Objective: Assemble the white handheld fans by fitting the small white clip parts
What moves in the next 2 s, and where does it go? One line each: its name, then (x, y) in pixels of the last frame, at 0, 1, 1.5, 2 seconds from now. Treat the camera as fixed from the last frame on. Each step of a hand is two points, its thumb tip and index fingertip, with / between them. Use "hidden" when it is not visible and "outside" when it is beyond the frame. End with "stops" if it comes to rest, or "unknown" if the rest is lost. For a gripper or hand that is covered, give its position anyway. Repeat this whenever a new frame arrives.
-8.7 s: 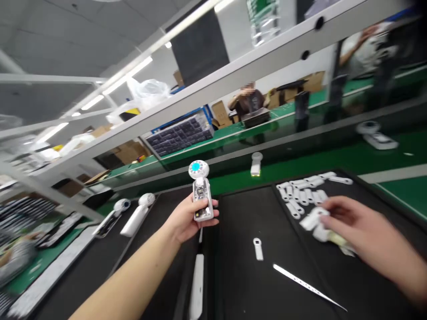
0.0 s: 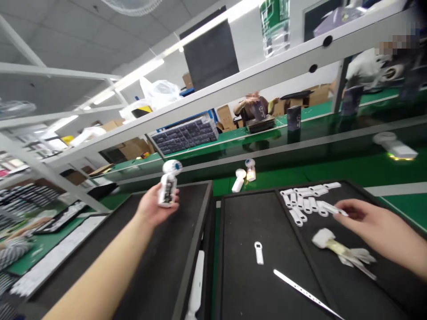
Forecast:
white handheld fan: (169, 183) (283, 197) (257, 187) (284, 178)
small white clip: (332, 209) (282, 220) (255, 199) (278, 197)
left hand: (166, 189)/(172, 186) (287, 236)/(275, 195) (268, 218)/(260, 203) (296, 225)/(285, 202)
right hand: (332, 212)/(331, 212) (283, 218)/(284, 210) (357, 268)/(363, 272) unknown

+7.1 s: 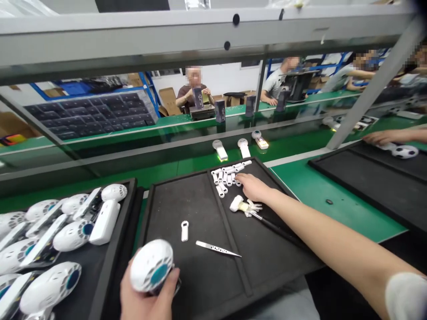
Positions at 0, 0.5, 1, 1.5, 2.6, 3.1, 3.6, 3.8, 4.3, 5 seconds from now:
white handheld fan: hidden (162, 258) (168, 266) (227, 244) (200, 222) (197, 233) (210, 240) (226, 250) (201, 237) (194, 238)
mallet with white wrapped head: (248, 209) (248, 209) (248, 209) (248, 209) (234, 251) (238, 256) (269, 224) (230, 191) (233, 265) (246, 250)
small white clip: hidden (245, 192) (252, 205) (242, 271) (207, 240) (202, 249) (212, 253) (228, 279) (208, 257) (201, 261)
right hand: (247, 186)/(235, 179) (251, 193)/(241, 193) (247, 202)/(246, 196) (240, 263)/(242, 251) (248, 272)/(253, 287) (255, 278)/(256, 290) (256, 248)/(259, 251) (240, 214)/(248, 225) (247, 284)/(253, 300) (250, 283)/(254, 302)

